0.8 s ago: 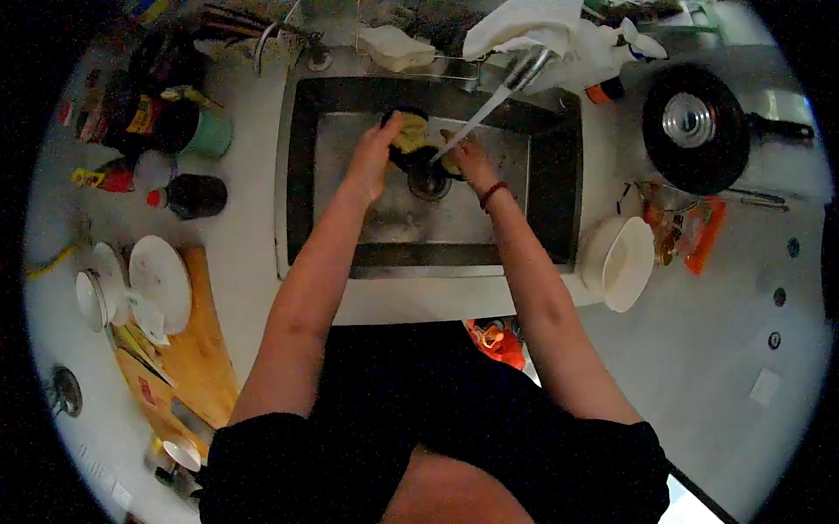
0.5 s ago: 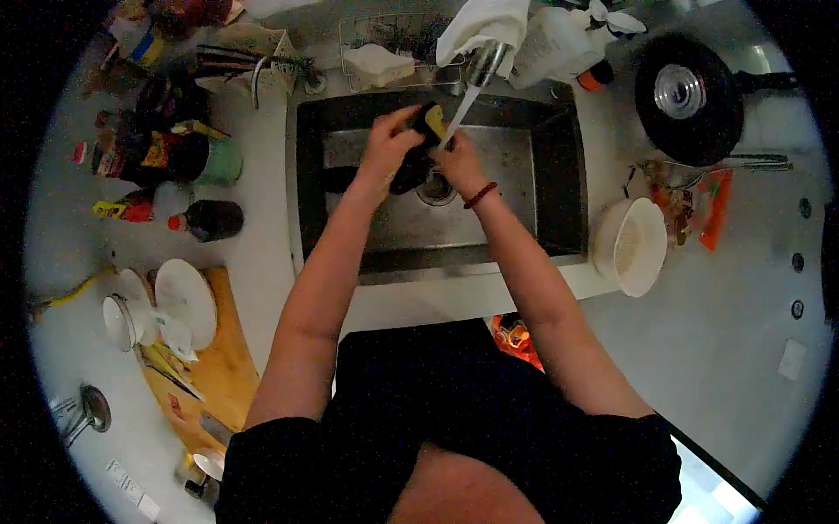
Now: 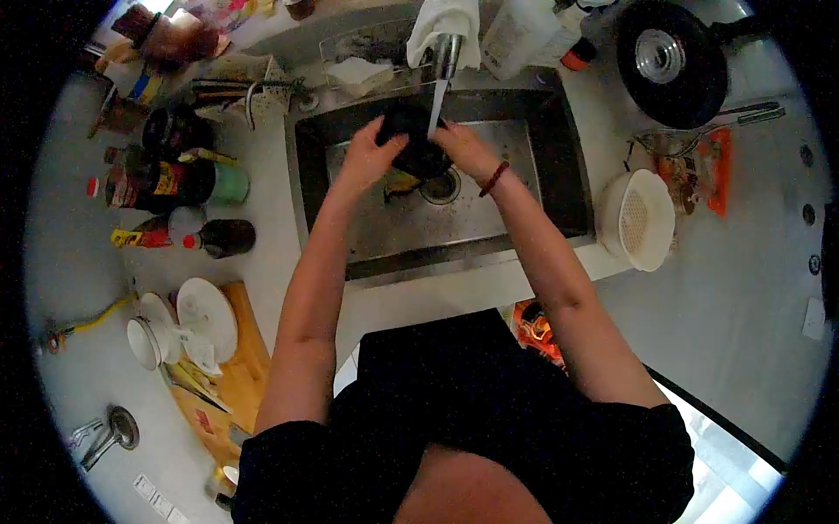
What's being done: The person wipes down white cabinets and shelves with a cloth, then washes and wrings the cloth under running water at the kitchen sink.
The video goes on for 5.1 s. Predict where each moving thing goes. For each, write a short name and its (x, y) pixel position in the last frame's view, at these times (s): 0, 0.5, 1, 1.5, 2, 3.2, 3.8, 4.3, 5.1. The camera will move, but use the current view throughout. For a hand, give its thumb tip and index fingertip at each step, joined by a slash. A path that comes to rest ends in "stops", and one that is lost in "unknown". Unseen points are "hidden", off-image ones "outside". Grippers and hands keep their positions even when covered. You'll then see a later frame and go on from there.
black and yellow cleaning cloth: (414, 144) (418, 150) (403, 204) (407, 165) (440, 159) (416, 214) (443, 180) (413, 172) (411, 184)
left hand: (412, 139)/(402, 126) (405, 136)/(404, 123) (387, 158)/(411, 152) (404, 147)/(421, 143) (436, 139)/(428, 129) (384, 170)/(411, 174) (425, 169)/(461, 171) (430, 207)/(434, 183) (372, 142)/(396, 137)
right hand: (426, 128)/(424, 136) (415, 178)/(419, 147) (395, 240)/(381, 193) (401, 155)/(407, 141) (447, 155)/(448, 142) (446, 241)/(430, 216) (459, 154)/(421, 146) (393, 151)/(395, 143) (410, 172)/(397, 164)

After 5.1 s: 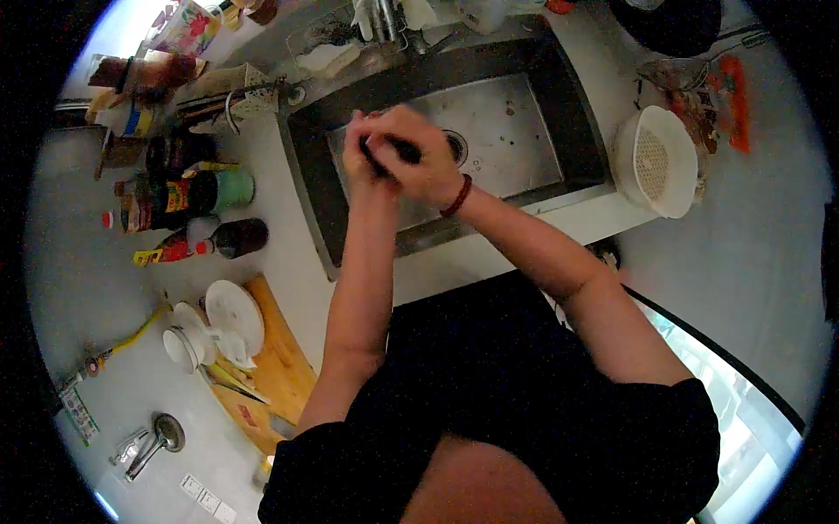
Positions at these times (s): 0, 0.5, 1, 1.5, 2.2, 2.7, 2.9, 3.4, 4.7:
black and yellow cleaning cloth: (391, 152) (437, 150) hidden hidden hidden (448, 192) (471, 207) (604, 461) (632, 500)
left hand: (349, 120)/(374, 110) (463, 174)/(471, 176) (469, 187)/(470, 180) (465, 195)/(468, 181) (468, 212)/(477, 196) (444, 273)/(478, 264) (322, 190)/(315, 172) (623, 449)/(621, 441) (648, 496)/(649, 492)
right hand: (377, 141)/(363, 135) (383, 103)/(340, 105) (352, 143)/(339, 152) (389, 154)/(387, 158) (400, 159)/(398, 157) (444, 71)/(414, 73) (503, 132)/(484, 129) (637, 467)/(638, 464) (620, 505)/(620, 504)

